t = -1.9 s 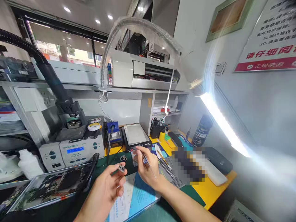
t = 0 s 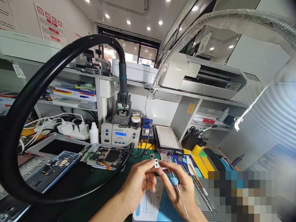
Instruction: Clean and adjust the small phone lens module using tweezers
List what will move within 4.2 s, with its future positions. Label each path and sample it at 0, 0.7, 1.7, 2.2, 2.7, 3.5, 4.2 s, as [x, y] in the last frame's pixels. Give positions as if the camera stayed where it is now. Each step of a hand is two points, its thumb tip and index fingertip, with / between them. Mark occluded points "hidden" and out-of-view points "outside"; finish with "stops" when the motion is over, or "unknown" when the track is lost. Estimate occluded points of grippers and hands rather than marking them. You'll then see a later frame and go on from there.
small phone lens module: [157, 164] [158, 167] [159, 165] [159, 165] [157, 161] [157, 165] [166, 176]
perforated metal tweezers: [179, 192] [184, 183] [187, 176] [185, 176] [195, 188] [208, 176] [220, 180]
left hand: [156, 160]/[160, 165] [159, 160]/[159, 170] [164, 169]/[160, 163] [163, 170]/[160, 162] [159, 166]/[158, 157] [158, 170]/[159, 162] [164, 182]/[167, 175]
right hand: [162, 173]/[162, 165] [164, 168]/[164, 164] [167, 164]/[166, 161] [166, 165]/[165, 163] [175, 170]/[176, 159] [182, 164]/[179, 167] [209, 188]/[219, 195]

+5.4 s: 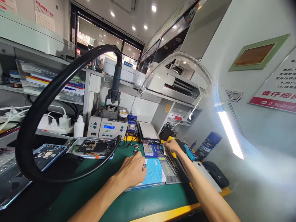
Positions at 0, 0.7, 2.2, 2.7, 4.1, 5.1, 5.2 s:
small phone lens module: [145, 165] hidden [142, 166] [142, 166] [144, 166] [146, 148] [147, 148]
slim metal tweezers: hidden hidden hidden [168, 161] [168, 156] [167, 155] [170, 155]
small white cleaning cloth: [165, 148] [152, 154] [155, 158] [139, 152] hidden hidden hidden
left hand: [145, 167]/[145, 165] [154, 155]/[154, 156] [151, 151]/[153, 152] [141, 143]/[141, 146] [144, 168]/[146, 167] [146, 149]/[147, 148] [147, 150]/[148, 149]
right hand: [163, 142]/[164, 142] [156, 151]/[156, 153] [152, 152]/[151, 155] [164, 144]/[163, 147] [168, 163]/[170, 164] [172, 150]/[171, 152] [175, 152]/[174, 153]

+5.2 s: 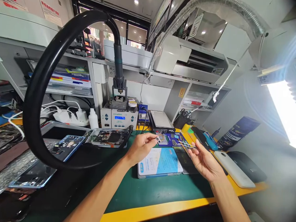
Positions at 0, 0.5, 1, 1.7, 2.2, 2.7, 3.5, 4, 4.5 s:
small phone lens module: [158, 139] [157, 135] [156, 135] [162, 142] [159, 139] [154, 129] [158, 130] stops
perforated metal tweezers: hidden hidden hidden hidden [194, 131] [184, 128] [174, 131] stops
slim metal tweezers: [187, 145] [192, 146] [194, 141] [186, 148] hidden hidden hidden hidden hidden
left hand: [159, 140]/[160, 139] [157, 137]/[156, 139] [157, 137]/[155, 141] [162, 142]/[160, 145] [162, 139]/[160, 142] [152, 131]/[150, 128] [156, 136]/[156, 134] stops
right hand: [193, 142]/[192, 143] [191, 147]/[185, 141] [192, 139]/[188, 136] [184, 146]/[190, 151] [189, 139]/[190, 141] [173, 128]/[170, 130] [169, 131]/[167, 132] stops

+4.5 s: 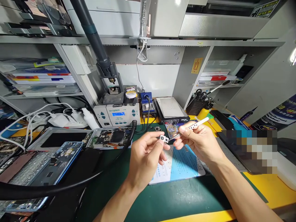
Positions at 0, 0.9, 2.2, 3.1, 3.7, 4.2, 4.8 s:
right hand: [179, 128]/[179, 132] [177, 127]/[174, 132] stops

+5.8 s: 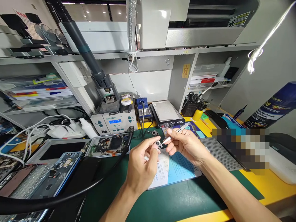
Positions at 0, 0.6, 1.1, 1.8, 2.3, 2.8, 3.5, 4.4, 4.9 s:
small phone lens module: [159, 145] [159, 145] [159, 146] [159, 147] [157, 144] [157, 142] [156, 138] [150, 136] [151, 138]
perforated metal tweezers: [176, 133] [177, 133] [177, 133] [178, 133] [178, 132] [177, 131] [178, 130] [165, 133] [156, 137]
left hand: [156, 145]/[161, 139] [156, 146]/[162, 140] [156, 146]/[163, 140] [156, 146]/[163, 142] [156, 144]/[157, 141] [157, 142]/[155, 139] [159, 142]/[155, 136] [154, 138]/[151, 136] [155, 139]/[152, 137]
right hand: [166, 130]/[166, 141] [167, 131]/[166, 142] [167, 131]/[167, 140] [167, 133]/[167, 142] [168, 129]/[168, 137] [168, 129]/[166, 136] [171, 124]/[166, 131] [166, 136]/[162, 123] [159, 139]/[154, 143]

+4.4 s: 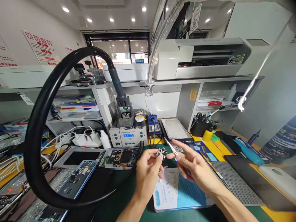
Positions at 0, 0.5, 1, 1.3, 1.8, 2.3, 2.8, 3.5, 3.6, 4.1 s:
small phone lens module: [161, 152] [162, 155] [163, 155] [163, 155] [163, 156] [163, 156] stops
perforated metal tweezers: [175, 152] [166, 155] [167, 155] [167, 156] [167, 157] [167, 157] [168, 157] [169, 161] stops
left hand: [164, 155]/[161, 153] [166, 156]/[162, 154] [166, 157]/[163, 154] [166, 157]/[163, 154] [165, 158]/[164, 157] [167, 158]/[162, 154] [165, 158]/[163, 154] [166, 160]/[163, 158] stops
right hand: [176, 154]/[171, 142] [169, 156]/[164, 160] [169, 156]/[166, 161] [169, 156]/[167, 164] [169, 157]/[168, 166] [168, 158]/[170, 168] [169, 156]/[171, 167] [168, 156]/[173, 170] stops

